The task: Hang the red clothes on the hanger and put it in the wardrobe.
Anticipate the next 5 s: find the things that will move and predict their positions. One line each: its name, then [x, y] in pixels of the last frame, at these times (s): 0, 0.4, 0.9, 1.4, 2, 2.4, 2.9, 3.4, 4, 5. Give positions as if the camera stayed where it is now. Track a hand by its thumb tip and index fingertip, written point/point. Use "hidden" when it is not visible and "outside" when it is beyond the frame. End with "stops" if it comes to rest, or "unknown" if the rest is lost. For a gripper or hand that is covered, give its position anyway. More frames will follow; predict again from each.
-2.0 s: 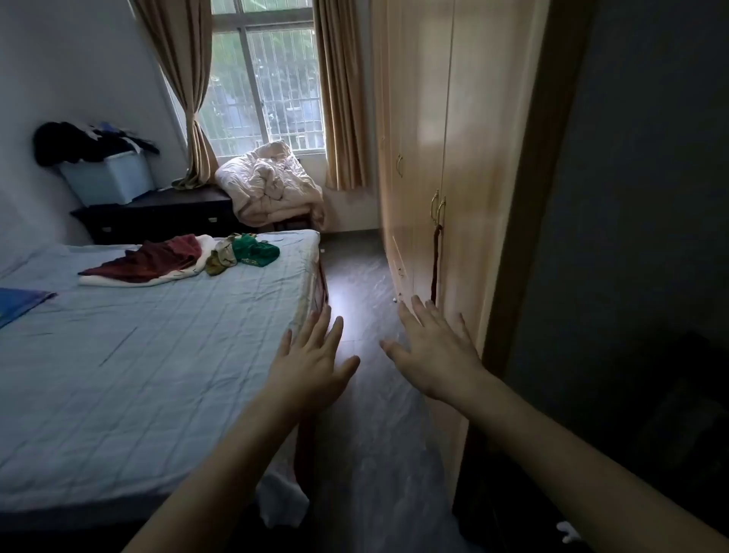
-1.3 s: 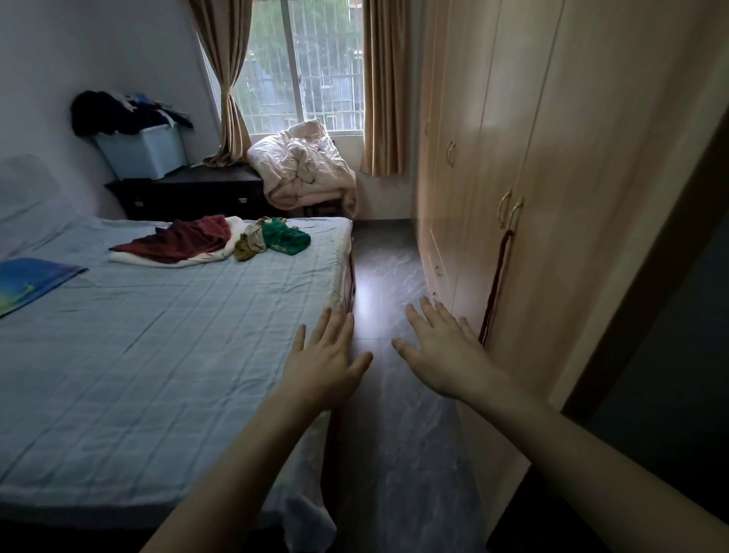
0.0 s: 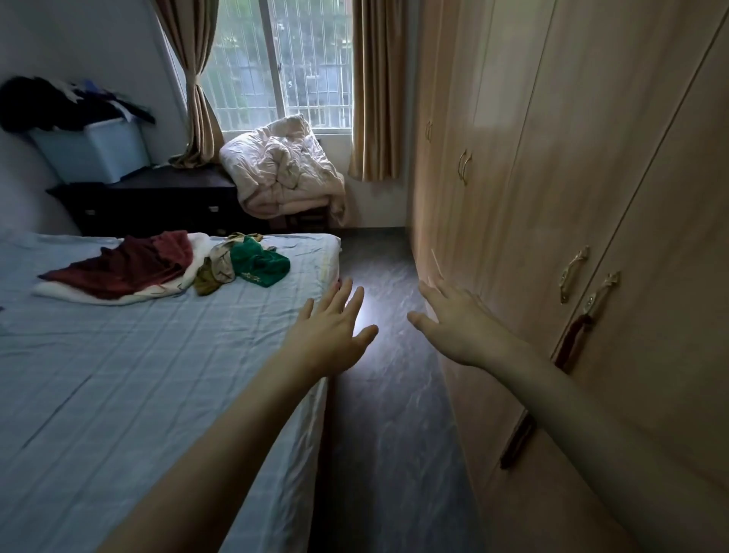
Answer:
left hand: [375, 322]/[360, 279] [394, 277]/[382, 245] [367, 223]/[358, 201] [365, 203]/[358, 186] [385, 172]/[379, 160] [383, 163]/[378, 154] [372, 148]/[366, 141] [376, 144]/[372, 139] [382, 135]/[376, 129] [353, 128]/[347, 124]
right hand: [411, 309]/[421, 276] [419, 264]/[424, 239] [386, 216]/[392, 199] [379, 197]/[387, 185] [394, 165]/[398, 157] [392, 160]/[396, 152] [382, 146]/[385, 140] [383, 139]/[387, 135] [385, 131]/[388, 128] [357, 125]/[357, 122]

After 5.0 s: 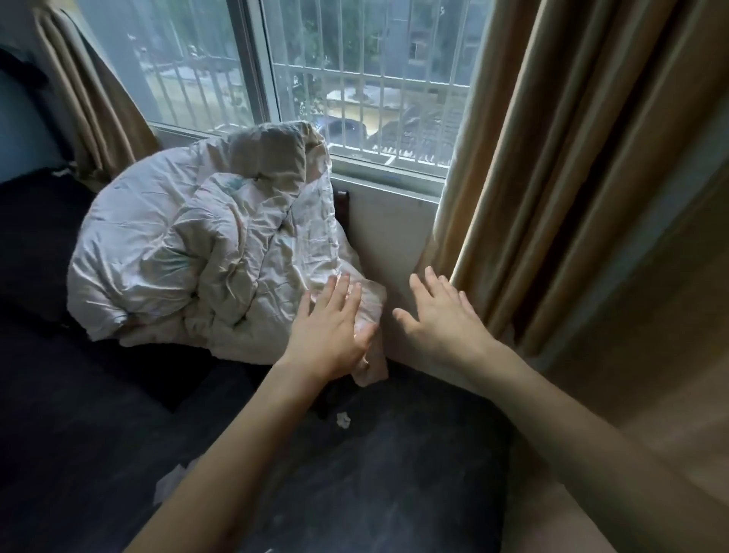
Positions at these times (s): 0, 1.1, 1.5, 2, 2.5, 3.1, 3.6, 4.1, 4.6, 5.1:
left hand: [373, 317]/[357, 275] [78, 396]/[5, 393] outside outside outside outside outside outside outside outside
right hand: [397, 305]/[415, 269] [82, 371]/[59, 340] outside outside outside outside outside outside outside outside

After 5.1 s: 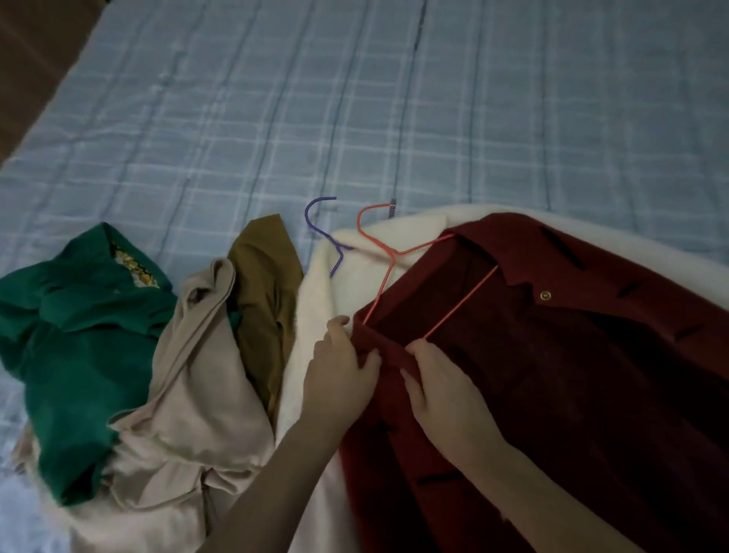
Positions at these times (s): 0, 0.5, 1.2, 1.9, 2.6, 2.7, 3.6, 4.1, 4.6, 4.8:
left hand: [376, 348]/[355, 322] [417, 355]/[388, 332] [417, 338]/[409, 331] unknown
right hand: [401, 370]/[400, 360] [460, 330]/[479, 296] [492, 254]/[476, 233] unknown

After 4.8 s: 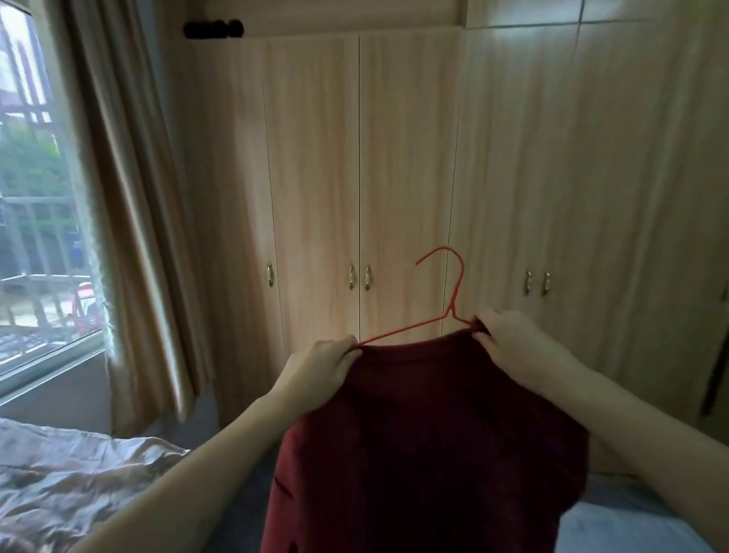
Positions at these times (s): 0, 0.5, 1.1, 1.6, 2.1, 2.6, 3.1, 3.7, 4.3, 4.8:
red jacket on a hanger: [427, 450] [435, 434] [419, 416] [415, 409] [350, 365] [330, 338] [346, 307] [342, 305] [319, 298] [318, 301]
wooden wardrobe door, right-hinged: [407, 239] [407, 239] [407, 239] [407, 239] [407, 239] [407, 239] [407, 239] [407, 239] [407, 239] [395, 249]
left hand: [358, 347]/[355, 359] [405, 302]/[385, 318] [393, 280]/[377, 298] [351, 285]/[337, 304] [304, 304]/[301, 291] [283, 298]/[304, 272] [318, 277]/[322, 267] [324, 272]/[323, 276] [317, 279]/[316, 283] [318, 288]/[318, 289]
right hand: [474, 329]/[472, 333] [465, 305]/[455, 302] [503, 329]/[495, 327] [464, 312]/[469, 319] [408, 287]/[409, 294] [377, 284]/[381, 283] [388, 275]/[376, 268] [371, 279]/[370, 278] stops

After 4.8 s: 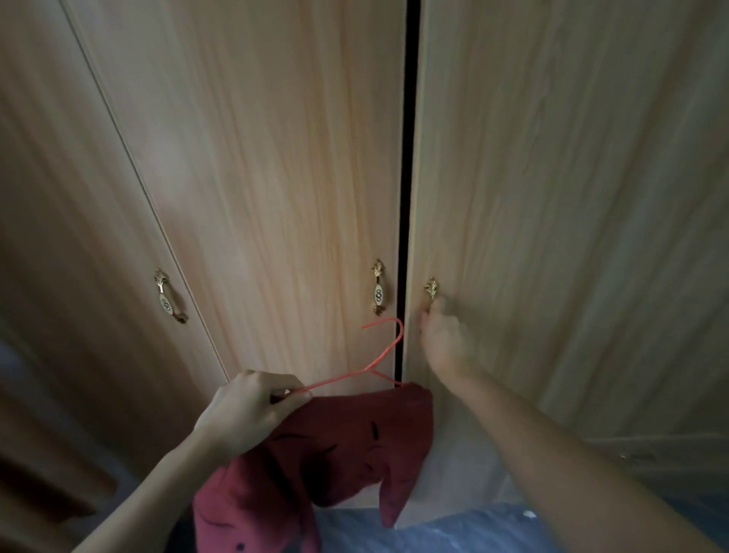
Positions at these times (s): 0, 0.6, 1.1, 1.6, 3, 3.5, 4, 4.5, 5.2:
red jacket on a hanger: [319, 456] outside outside outside hidden hidden outside outside outside
wooden wardrobe door, right-hinged: [547, 239] [632, 283] outside [701, 254] stops
wooden wardrobe door, left-hinged: [279, 217] [279, 217] [279, 217] [279, 217] [274, 205] [218, 212] [107, 225] outside outside
left hand: [309, 393]/[309, 403] [537, 528]/[537, 536] outside [617, 488]/[621, 495] [379, 273]/[374, 301] unknown
right hand: [426, 310]/[437, 310] [694, 467]/[689, 459] outside outside unknown

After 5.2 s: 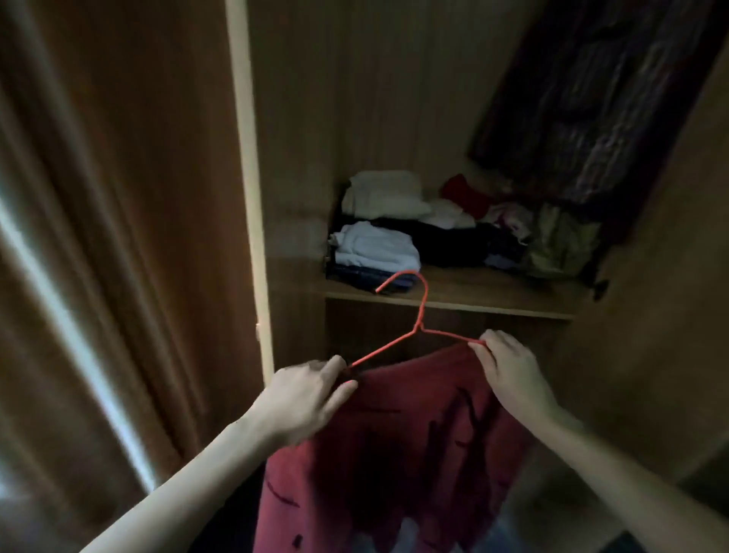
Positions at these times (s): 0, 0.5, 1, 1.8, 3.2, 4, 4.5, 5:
red jacket on a hanger: [393, 456] [498, 371] [556, 218] [543, 107] [618, 36] [597, 63] [574, 92] [574, 92]
left hand: [351, 379]/[339, 378] [448, 269]/[444, 264] [504, 141]/[506, 134] [519, 18]/[516, 18] outside [521, 110]/[520, 89] [490, 176]/[491, 157] [557, 251]/[560, 217]
right hand: [474, 341]/[485, 355] [578, 291]/[585, 303] [628, 167]/[629, 162] [618, 25]/[624, 22] outside [539, 95]/[552, 72] [511, 185]/[523, 163] [590, 264]/[611, 239]

